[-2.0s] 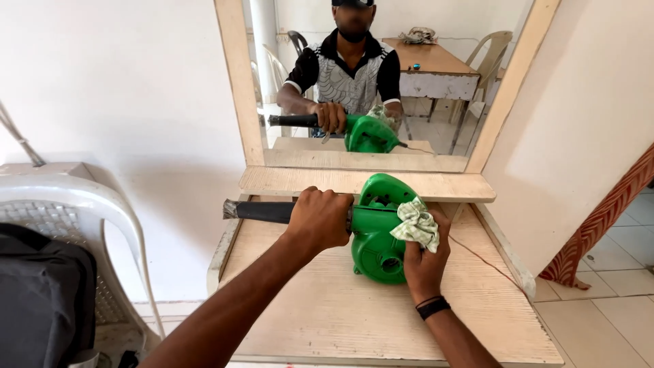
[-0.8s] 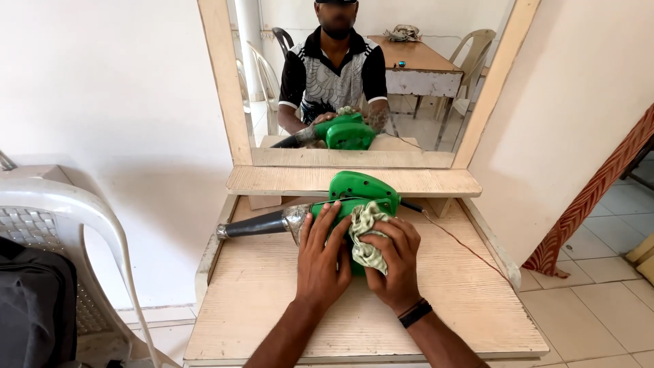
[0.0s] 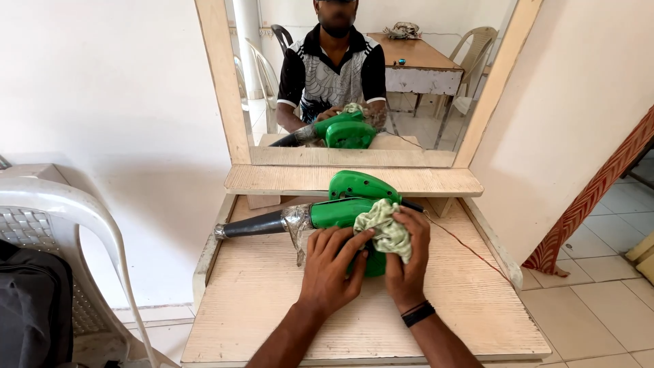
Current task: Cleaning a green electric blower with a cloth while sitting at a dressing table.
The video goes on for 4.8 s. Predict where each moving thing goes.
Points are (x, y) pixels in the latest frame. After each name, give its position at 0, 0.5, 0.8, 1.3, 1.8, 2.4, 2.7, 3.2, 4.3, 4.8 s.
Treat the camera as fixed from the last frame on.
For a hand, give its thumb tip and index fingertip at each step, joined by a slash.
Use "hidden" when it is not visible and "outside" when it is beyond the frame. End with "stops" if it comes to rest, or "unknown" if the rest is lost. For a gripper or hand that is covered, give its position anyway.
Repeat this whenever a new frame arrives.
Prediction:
green electric blower: (349, 217) (352, 222) (351, 214) (351, 210) (364, 229) (354, 220) stops
pale green checked cloth: (385, 228) (398, 222) (372, 232) (366, 234) (342, 201) (313, 197) (356, 206) (324, 202) (354, 205) (350, 211)
left hand: (362, 254)/(370, 231) (354, 248)/(350, 236) (356, 251)/(351, 229) (373, 266)/(360, 230) (338, 222)/(333, 200) (324, 207)/(313, 187) (362, 229)/(349, 189) (322, 214)/(311, 188) (354, 225)/(361, 194) (353, 229)/(354, 194)
right hand: (390, 242)/(396, 215) (404, 233)/(410, 215) (372, 251)/(375, 232) (367, 254)/(377, 235) (377, 230)/(393, 207) stops

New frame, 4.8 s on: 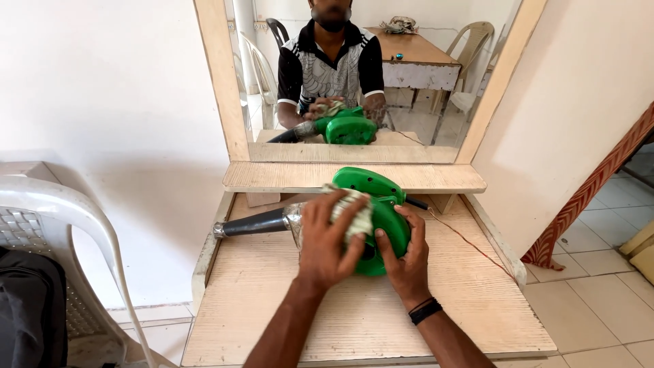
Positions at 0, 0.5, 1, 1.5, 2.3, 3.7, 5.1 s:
green electric blower: (362, 223) (358, 223) (352, 211) (362, 222) (357, 223) stops
pale green checked cloth: (354, 212) (326, 201) (382, 223) (420, 221) (402, 223) (361, 213) (292, 196)
left hand: (356, 230)/(357, 194) (336, 206)/(322, 186) (390, 244)/(382, 214) (351, 215)/(347, 188) (337, 205)/(330, 197) (356, 231)/(374, 209) (292, 201)/(290, 188)
right hand: (380, 232)/(398, 208) (380, 233)/(397, 209) (386, 250)/(390, 217) (420, 226)/(420, 211) (399, 235)/(407, 210) (376, 246)/(389, 221) (380, 234)/(397, 207)

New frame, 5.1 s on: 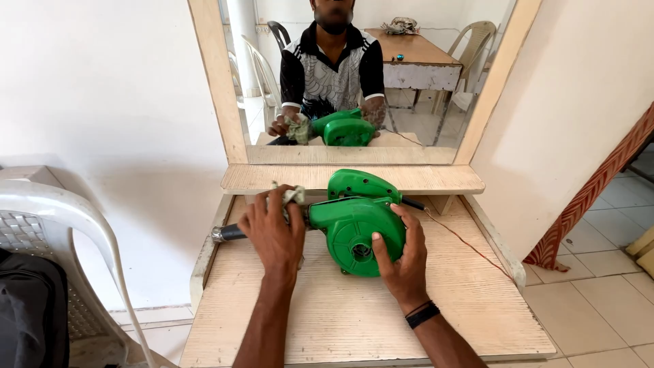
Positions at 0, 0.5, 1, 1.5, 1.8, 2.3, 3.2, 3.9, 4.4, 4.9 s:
pale green checked cloth: (289, 198) (360, 208) (366, 212) (398, 228) (417, 224) (412, 229) (415, 221) (408, 223) (409, 224) (382, 183)
left hand: (289, 203)/(286, 190) (352, 232)/(366, 214) (348, 232)/(361, 217) (362, 241)/(375, 220) (341, 213)/(338, 195) (340, 212)/(338, 195) (339, 212)/(338, 195) (350, 217)/(338, 195) stops
right hand: (376, 235)/(393, 207) (377, 235)/(395, 207) (369, 245)/(390, 216) (392, 236)/(410, 215) (421, 226)/(409, 235) (410, 229)/(399, 227) (414, 236)/(428, 219) (404, 228)/(398, 211) (419, 238)/(408, 219) (395, 187)/(384, 177)

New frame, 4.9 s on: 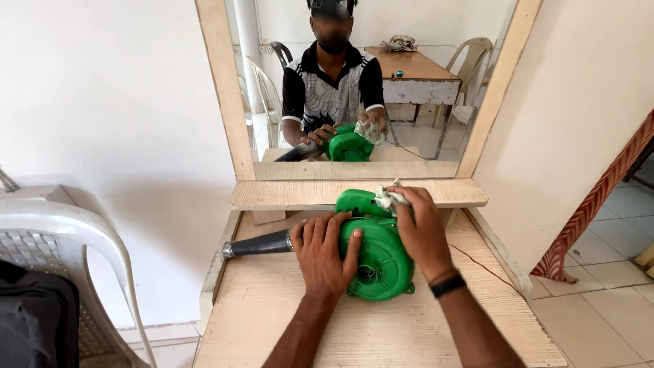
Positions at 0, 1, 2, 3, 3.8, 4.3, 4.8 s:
green electric blower: (366, 243) (372, 244) (373, 247) (364, 237) (363, 239) (362, 233) (358, 228)
pale green checked cloth: (389, 197) hidden (385, 194) (378, 226) (392, 231) (388, 242) (382, 250)
left hand: (357, 230)/(346, 215) (361, 229)/(350, 214) (373, 241)/(361, 219) (350, 235)/(340, 212) (355, 231)/(349, 213) (361, 240)/(358, 218) (375, 262)/(372, 240)
right hand: (403, 201)/(391, 191) (369, 218)/(380, 209) (376, 201)/(378, 195) (331, 231)/(329, 220) (387, 246)/(393, 224) (383, 260)/(395, 240) (379, 264)/(398, 241)

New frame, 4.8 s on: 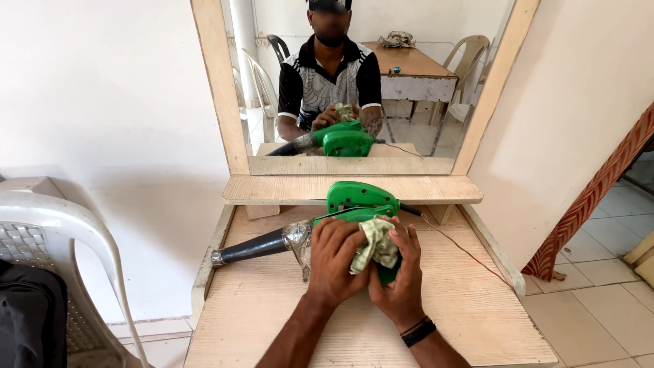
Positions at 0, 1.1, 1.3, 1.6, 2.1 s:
green electric blower: (352, 221) (354, 233) (354, 229) (360, 233) (353, 228)
pale green checked cloth: (375, 243) (326, 219) (364, 236) (346, 217) (368, 228)
left hand: (368, 255)/(365, 233) (328, 226)/(315, 212) (368, 258)/(360, 227) (342, 241)/(346, 221) (369, 246)/(363, 223)
right hand: (372, 257)/(391, 234) (373, 255)/(378, 233) (374, 254)/(380, 233) (373, 255)/(377, 234) (364, 263)/(382, 228)

